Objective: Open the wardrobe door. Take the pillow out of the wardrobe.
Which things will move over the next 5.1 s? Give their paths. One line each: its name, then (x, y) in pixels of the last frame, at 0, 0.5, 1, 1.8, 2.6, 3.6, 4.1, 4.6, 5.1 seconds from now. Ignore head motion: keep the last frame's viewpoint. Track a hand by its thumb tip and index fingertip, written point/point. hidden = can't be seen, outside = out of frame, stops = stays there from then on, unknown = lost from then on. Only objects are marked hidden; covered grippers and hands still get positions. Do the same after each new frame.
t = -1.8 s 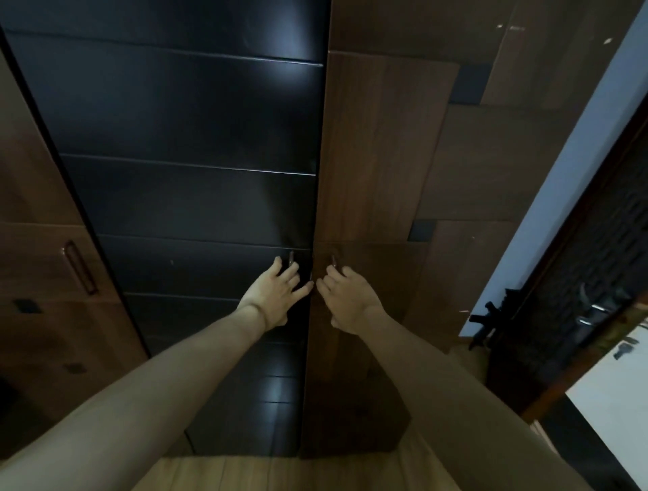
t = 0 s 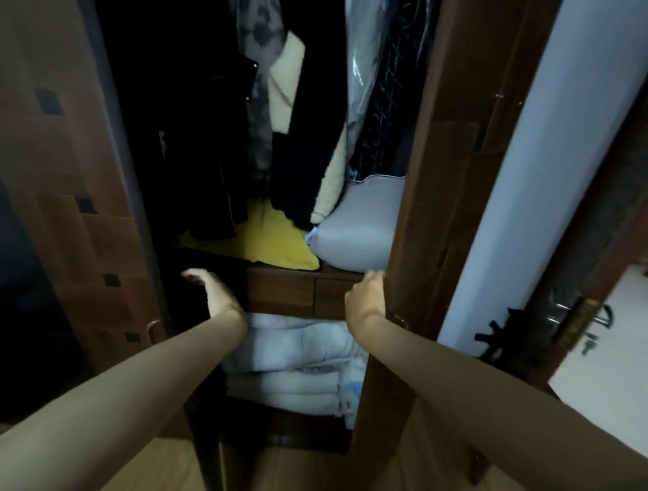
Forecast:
brown wooden wardrobe door: hidden hidden (584, 195) (493, 217) stops
woven beige pillow with blue trim: (359, 225) (359, 225) (359, 225) (382, 219) (380, 228) (377, 232) (379, 253) (379, 281) (365, 285)

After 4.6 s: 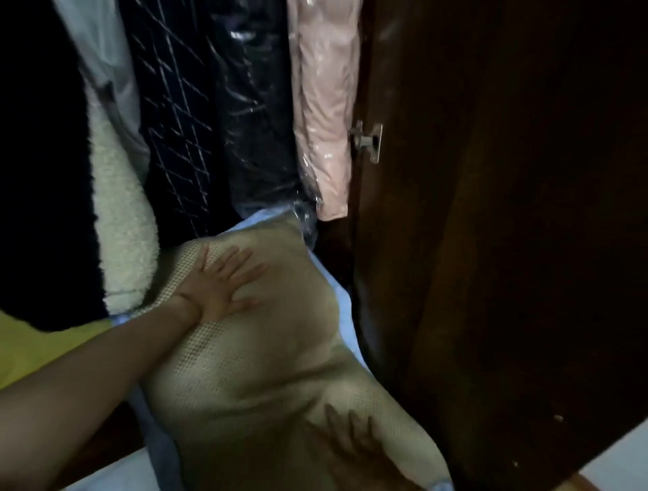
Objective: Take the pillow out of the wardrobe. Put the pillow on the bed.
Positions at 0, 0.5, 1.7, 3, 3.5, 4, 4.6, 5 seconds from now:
woven beige pillow with blue trim: (278, 364) (254, 363) (275, 370) hidden hidden hidden hidden hidden
left hand: (257, 297)/(262, 259) (256, 296)/(260, 262) (276, 327)/(261, 301) unknown
right hand: (314, 427)/(316, 386) (255, 425)/(318, 397) (314, 403)/(321, 430) outside unknown

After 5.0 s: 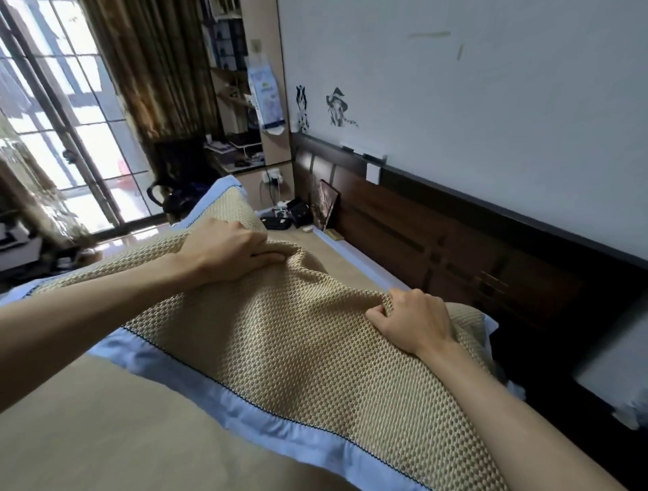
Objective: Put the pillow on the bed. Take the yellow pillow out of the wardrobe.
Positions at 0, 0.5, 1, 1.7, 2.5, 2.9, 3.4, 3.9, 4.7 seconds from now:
woven beige pillow with blue trim: (289, 344) (344, 252) (356, 266) (353, 276) (359, 282) (358, 282) (356, 277) stops
left hand: (287, 257)/(246, 253) (336, 210)/(318, 214) (343, 252)/(344, 242) (333, 246)/(332, 237) (354, 253)/(354, 245) (352, 255)/(347, 249) (369, 304)/(371, 290) (357, 327)/(360, 320) (474, 396)/(486, 371)
right hand: (376, 308)/(398, 316) (377, 240)/(386, 246) (368, 277)/(380, 268) (365, 280)/(382, 270) (383, 271)/(395, 266) (384, 273)/(399, 269) unknown

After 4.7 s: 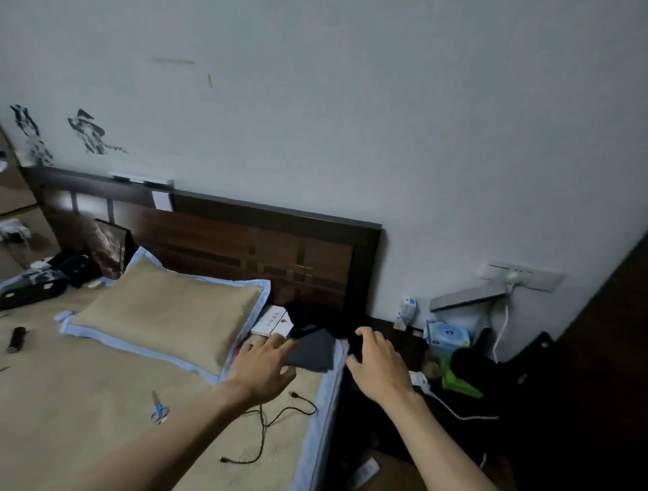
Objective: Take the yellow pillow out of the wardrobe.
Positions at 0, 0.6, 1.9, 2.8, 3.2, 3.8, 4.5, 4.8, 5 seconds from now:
left hand: (294, 363)/(298, 339) outside unknown
right hand: (350, 353)/(357, 328) outside unknown

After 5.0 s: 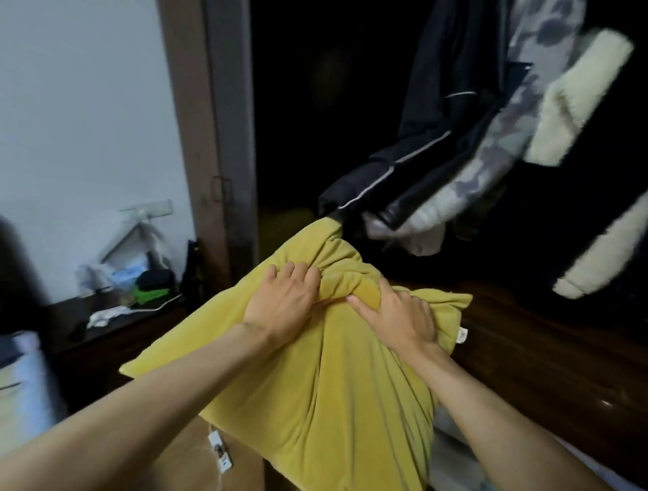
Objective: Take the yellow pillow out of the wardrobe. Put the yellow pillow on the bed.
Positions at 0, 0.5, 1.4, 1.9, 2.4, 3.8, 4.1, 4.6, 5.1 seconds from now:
yellow pillow: (319, 359) (97, 415) outside outside outside outside outside outside outside
left hand: (324, 290)/(312, 283) (36, 349)/(13, 339) outside outside outside outside outside outside outside
right hand: (351, 295)/(380, 274) (100, 329)/(149, 297) outside outside outside outside outside outside outside

